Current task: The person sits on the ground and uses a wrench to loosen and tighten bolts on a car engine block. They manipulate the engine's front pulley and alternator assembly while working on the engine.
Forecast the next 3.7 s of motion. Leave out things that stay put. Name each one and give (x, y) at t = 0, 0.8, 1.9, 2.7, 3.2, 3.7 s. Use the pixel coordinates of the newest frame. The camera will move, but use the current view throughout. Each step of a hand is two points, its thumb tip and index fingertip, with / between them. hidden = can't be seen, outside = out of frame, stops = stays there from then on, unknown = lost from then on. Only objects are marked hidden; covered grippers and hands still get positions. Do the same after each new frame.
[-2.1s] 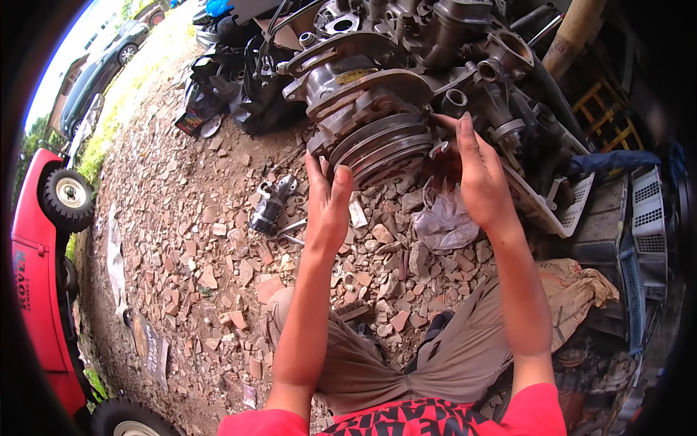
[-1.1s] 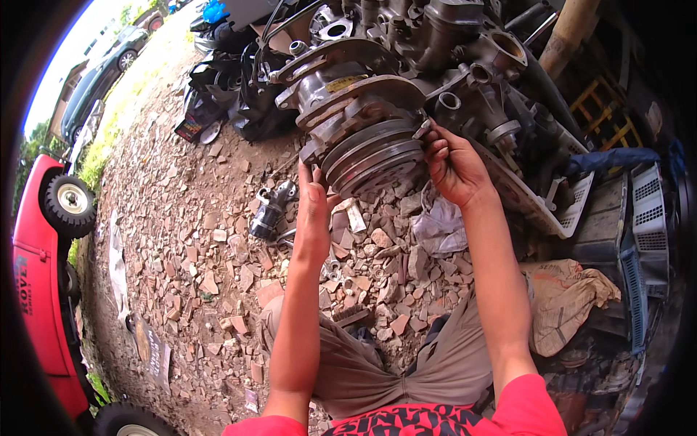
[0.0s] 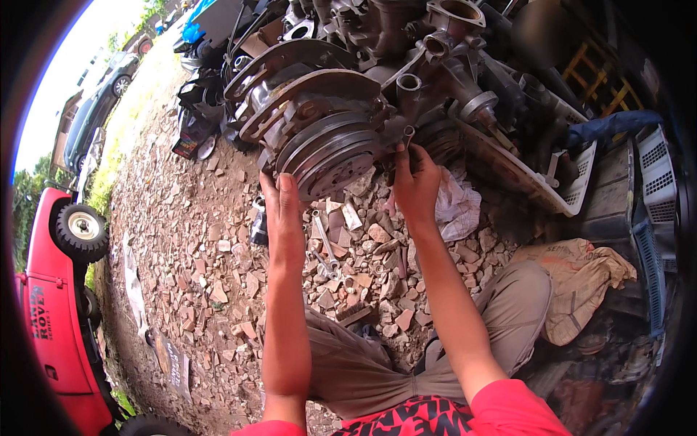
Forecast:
small metal wrench: (406, 142) (388, 129) (399, 129) hidden hidden hidden
left hand: (273, 179)/(274, 165) (274, 175)/(252, 166) (282, 175)/(266, 154) (285, 174)/(269, 152) (288, 178)/(262, 153) (289, 179)/(270, 154)
right hand: (400, 147)/(396, 148) (380, 139)/(378, 139) (401, 141)/(403, 133) (393, 146)/(397, 140) (381, 149)/(381, 144) (380, 147)/(383, 138)

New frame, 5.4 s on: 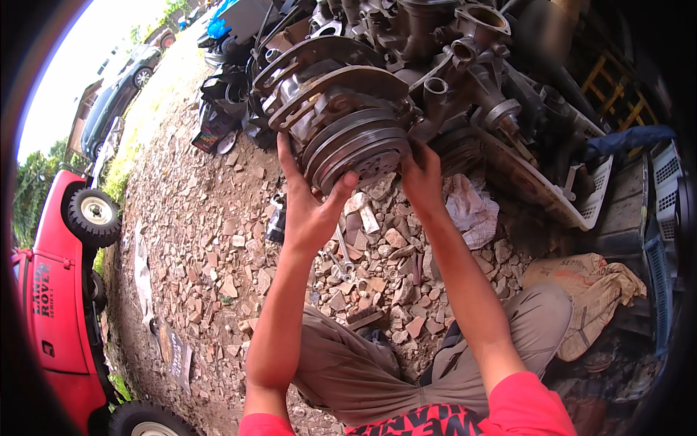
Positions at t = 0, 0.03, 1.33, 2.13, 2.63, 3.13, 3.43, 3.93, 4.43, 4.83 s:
small metal wrench: hidden hidden (440, 123) (419, 138) (417, 134) (425, 128) (435, 126) (432, 133) (429, 134) (420, 136)
right hand: (403, 142)/(395, 144) (403, 142)/(394, 144) (459, 136)/(452, 123) (411, 153)/(409, 154) (405, 142)/(398, 149) (438, 147)/(431, 136) (456, 133)/(453, 121) (438, 142)/(438, 132) (422, 151)/(421, 152) (412, 147)/(410, 155)

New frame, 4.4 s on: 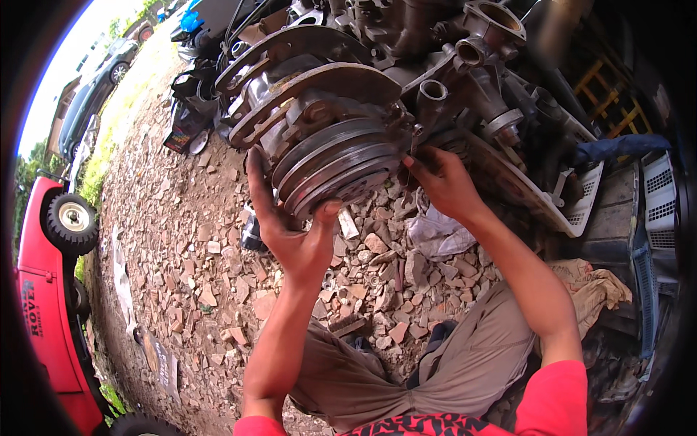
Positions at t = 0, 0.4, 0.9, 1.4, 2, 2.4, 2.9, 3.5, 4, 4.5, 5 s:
small metal wrench: (414, 143) (403, 144) (399, 142) (419, 136) (416, 144) (416, 141) (429, 159) (411, 145) (402, 142) (415, 143) (408, 145)
metal engine assembly with grooved pulley: (314, 113) (312, 115) (314, 114) (315, 117) (313, 120) (313, 122) (316, 120) (315, 125) stops
left hand: (338, 203)/(254, 156) (334, 203)/(253, 158) (336, 203)/(252, 159) (336, 204)/(252, 159) (340, 204)/(251, 159) (356, 204)/(240, 169) (268, 186)/(311, 148) (273, 189)/(312, 154) (275, 187)/(314, 153) (281, 184)/(315, 154) (275, 190)/(316, 158)
right hand: (406, 162)/(404, 162) (395, 158)/(391, 165) (390, 157)/(389, 162) (445, 153)/(432, 131) (406, 159)/(400, 161) (402, 151)/(393, 155) (413, 165)/(409, 168) (401, 153)/(395, 156) (390, 150)/(382, 155) (427, 155)/(425, 146) (398, 155)/(386, 169)

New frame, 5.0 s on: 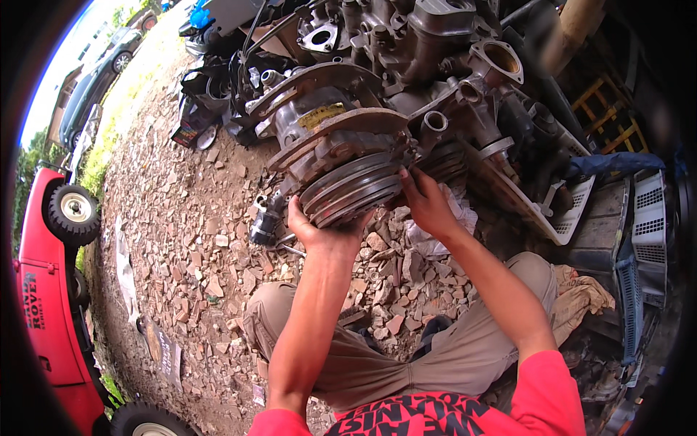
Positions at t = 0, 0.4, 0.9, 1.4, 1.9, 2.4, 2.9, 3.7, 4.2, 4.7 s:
right hand: (403, 169)/(392, 181) (400, 166)/(382, 174) (426, 166)/(426, 161) (401, 165)/(388, 172) (400, 165)/(386, 170) (396, 166)/(393, 174) (418, 171)/(422, 168) (400, 170)/(383, 177) (397, 168)/(378, 171) (391, 168)/(383, 175)

